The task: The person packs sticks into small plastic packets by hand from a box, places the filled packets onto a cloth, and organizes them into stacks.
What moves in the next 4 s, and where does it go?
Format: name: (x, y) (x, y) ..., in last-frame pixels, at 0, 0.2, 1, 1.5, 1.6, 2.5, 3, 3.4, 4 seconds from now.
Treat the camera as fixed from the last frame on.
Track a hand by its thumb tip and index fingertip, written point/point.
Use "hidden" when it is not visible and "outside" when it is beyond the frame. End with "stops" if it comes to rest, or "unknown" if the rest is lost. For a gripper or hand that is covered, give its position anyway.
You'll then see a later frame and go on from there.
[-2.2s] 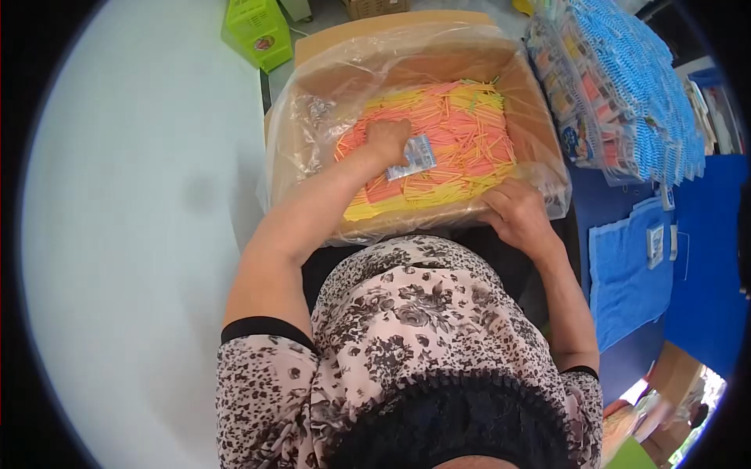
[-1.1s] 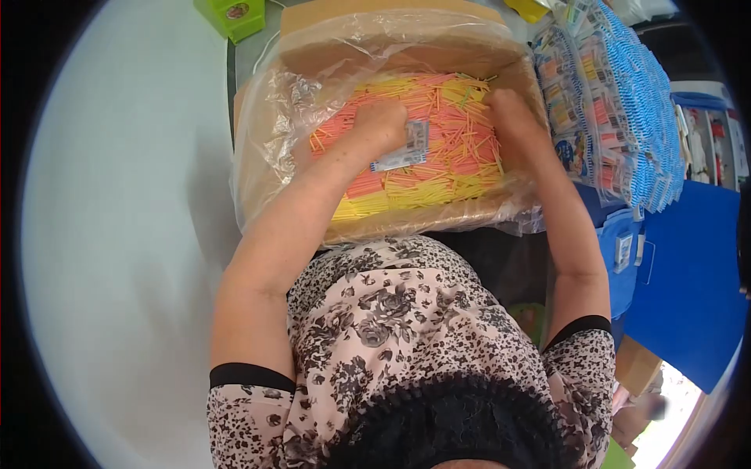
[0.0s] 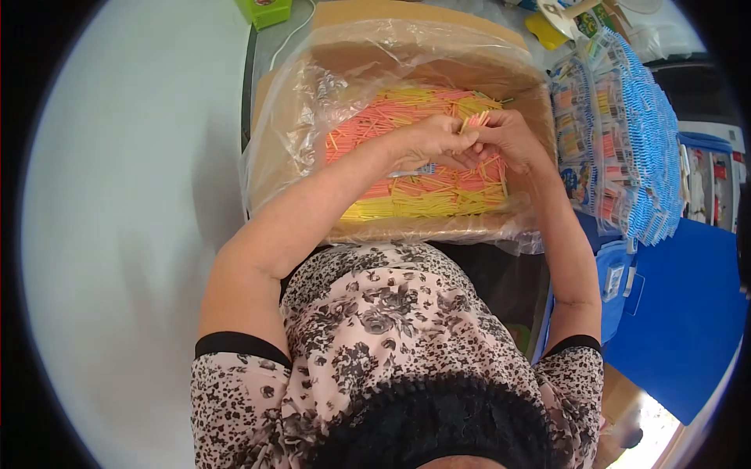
small clear packet with blue striped edges: (420, 169) (420, 169) (420, 169) (420, 169) (420, 169) (420, 169) (408, 150) (450, 128) (480, 140)
bunch of pink and yellow sticks: (475, 123) (472, 125) (452, 107) (452, 119) (457, 119) (476, 145) (487, 161) (496, 169) (510, 146)
left hand: (477, 140)/(479, 147) (477, 145)/(477, 153) (471, 106)/(466, 114) (469, 119)/(467, 137) (473, 119)/(476, 137) (468, 156)/(463, 146) (398, 151)/(395, 130) (444, 120)/(444, 128) (473, 143)/(473, 140)
right hand: (469, 129)/(469, 132) (472, 130)/(468, 132) (487, 149)/(484, 148) (497, 137)/(500, 142) (473, 136)/(474, 138) (435, 109)/(446, 115) (495, 129)/(508, 148) (502, 139)/(512, 159) (518, 111)/(522, 135)

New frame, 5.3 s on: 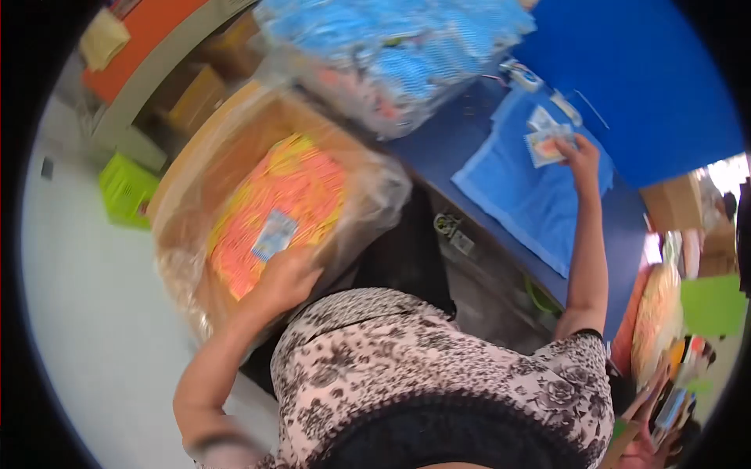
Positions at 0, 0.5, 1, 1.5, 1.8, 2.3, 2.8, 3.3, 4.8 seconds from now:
small clear packet with blue striped edges: (275, 234) (275, 234) (281, 236) (286, 233) (276, 213) (266, 202) (250, 199) (272, 210) (264, 208)
bunch of pink and yellow sticks: hidden hidden hidden hidden hidden hidden hidden (243, 179) (259, 183)
left hand: (321, 272)/(324, 247) (321, 288)/(324, 275) (284, 241)/(266, 231) (272, 234)/(270, 230) (266, 232)/(267, 231) (261, 201)/(272, 199) (248, 199)/(257, 198) (271, 208)/(279, 209) (269, 210)/(273, 199)
right hand: (559, 140)/(558, 138) (557, 129)/(557, 123) (544, 136)/(549, 124) (330, 203)/(323, 194) (297, 174)/(299, 170) (284, 185)/(280, 183) (292, 181)/(281, 175) (256, 185)/(260, 186) (253, 151)/(269, 158)

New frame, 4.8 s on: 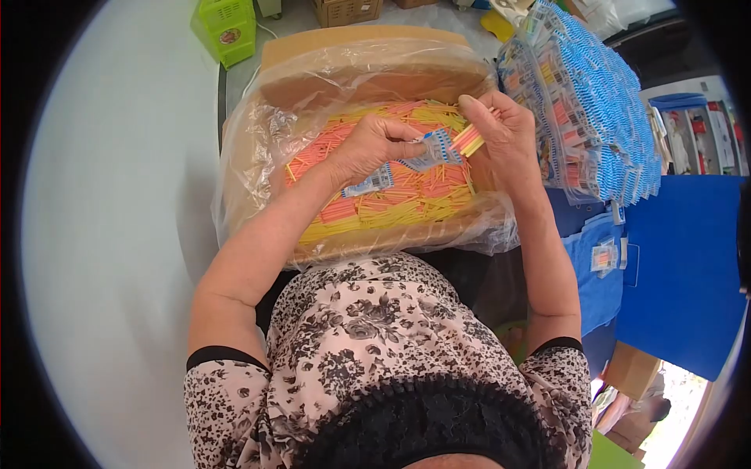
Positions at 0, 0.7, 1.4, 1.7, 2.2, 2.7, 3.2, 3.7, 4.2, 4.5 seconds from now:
small clear packet with blue striped edges: (429, 150) (430, 149) (430, 155) (430, 154) (437, 163) (604, 257) stops
small clear packet with blue striped edges: (370, 182) (370, 182) (370, 182) (370, 182) (370, 182) (370, 182) (377, 169) (394, 146) (376, 177) (376, 177)
bunch of pink and yellow sticks: (469, 140) (471, 142) (454, 147) (439, 152) (435, 170) (603, 259) stops
left hand: (424, 152)/(429, 144) (424, 147)/(429, 143) (425, 153)/(432, 149) (427, 149)/(433, 146) (427, 151)/(429, 156) (364, 180)/(369, 155) (364, 168)/(365, 153) (386, 156)/(381, 154) (383, 153)/(379, 142) (414, 129)/(410, 113)
right hand: (465, 103)/(471, 120) (466, 104)/(474, 120) (446, 114)/(463, 124) (442, 112)/(457, 123) (465, 160)/(472, 150) (613, 256)/(621, 250) (531, 217)/(533, 206) (441, 109)/(440, 112) (435, 113)/(435, 112) (427, 115)/(431, 119)

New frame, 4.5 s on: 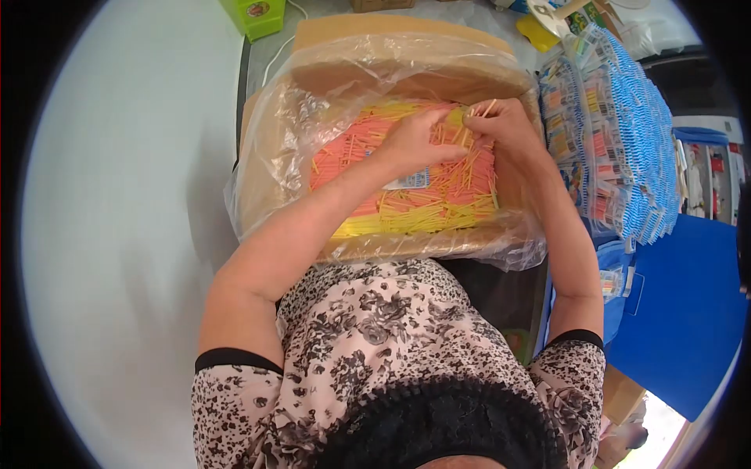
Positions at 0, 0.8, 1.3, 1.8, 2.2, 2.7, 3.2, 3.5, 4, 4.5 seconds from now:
small clear packet with blue striped edges: (408, 179) (408, 179) (408, 179) (408, 179) (408, 179) (408, 179) (408, 179) (408, 179) (408, 179) (404, 163)
bunch of pink and yellow sticks: (479, 121) (439, 121) (417, 95) (433, 118) (424, 130) (432, 129) (425, 138) (425, 137) (442, 146) (480, 173)
left hand: (451, 134)/(449, 117) (459, 127)/(453, 137) (432, 93)/(437, 113) (446, 118)/(449, 135) (445, 121)/(449, 130) (459, 138)/(458, 135) (454, 144)/(454, 140) (450, 130)/(455, 128) (462, 168)/(458, 146) (388, 165)/(391, 140)
right hand: (467, 121)/(470, 125) (455, 106)/(445, 101) (446, 158)/(442, 153) (452, 123)/(450, 130) (458, 146)/(475, 106) (428, 156)/(432, 107) (431, 128)/(448, 97) (424, 159)/(424, 107) (433, 116)/(443, 122) (484, 141)/(495, 153)

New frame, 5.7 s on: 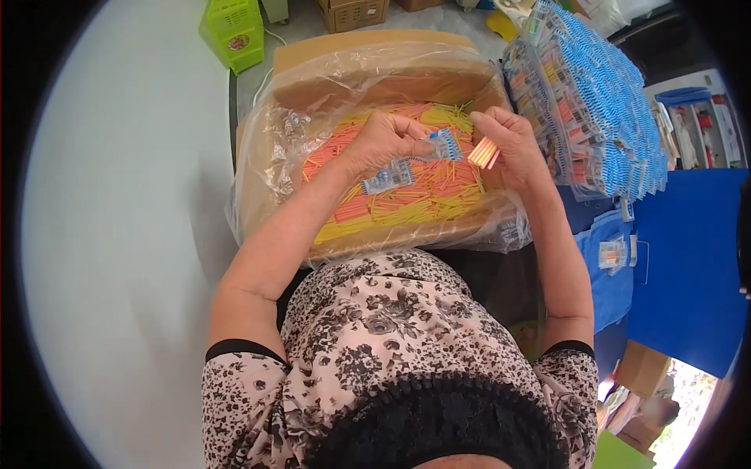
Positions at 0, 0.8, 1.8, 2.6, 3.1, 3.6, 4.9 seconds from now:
small clear packet with blue striped edges: (440, 147) (442, 159) (614, 252) stops
small clear packet with blue striped edges: (388, 177) (388, 177) (388, 177) (398, 165) (397, 171) (409, 140) (434, 159)
bunch of pink and yellow sticks: (485, 152) (441, 164) (612, 255) stops
bunch of yellow sticks: hidden hidden hidden (438, 115) (441, 109) (444, 104) (426, 137)
left hand: (430, 149)/(429, 144) (436, 152)/(439, 152) (371, 174)/(373, 149) (382, 156)/(383, 157) (382, 165)/(383, 163) (393, 147)/(390, 144) (436, 161)/(438, 157)
right hand: (475, 114)/(487, 132) (458, 120)/(466, 128) (626, 252)/(638, 246) (458, 127)/(460, 123) (442, 114)/(439, 114) (447, 107)/(447, 105) (422, 142)/(429, 116)

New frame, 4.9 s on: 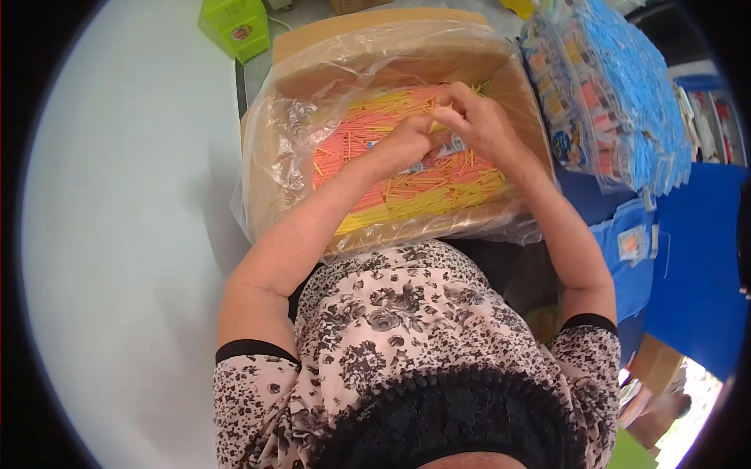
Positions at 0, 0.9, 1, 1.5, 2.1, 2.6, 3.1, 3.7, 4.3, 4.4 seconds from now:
small clear packet with blue striped edges: (449, 145) (444, 136) (446, 135) (459, 140) (470, 154) (471, 162) (479, 166) (630, 243) stops
bunch of yellow sticks: (439, 123) (524, 158) (520, 158) (512, 166) (507, 160) (493, 150) (474, 176) (627, 245) stops
left hand: (452, 147)/(453, 142) (433, 158)/(425, 127) (435, 147)/(427, 118) (448, 136)/(449, 141) (455, 153)/(454, 149) (463, 157)/(465, 157) (458, 159)/(462, 159) (388, 159)/(392, 137) (384, 140)/(383, 139) (387, 139)/(385, 137)
right hand: (435, 128)/(442, 99) (515, 125)/(524, 143) (512, 125)/(521, 144) (504, 134)/(514, 153) (503, 123)/(516, 140) (489, 124)/(500, 132) (480, 167)/(485, 155) (643, 248)/(653, 242) (555, 203)/(557, 190) (502, 163)/(500, 152)

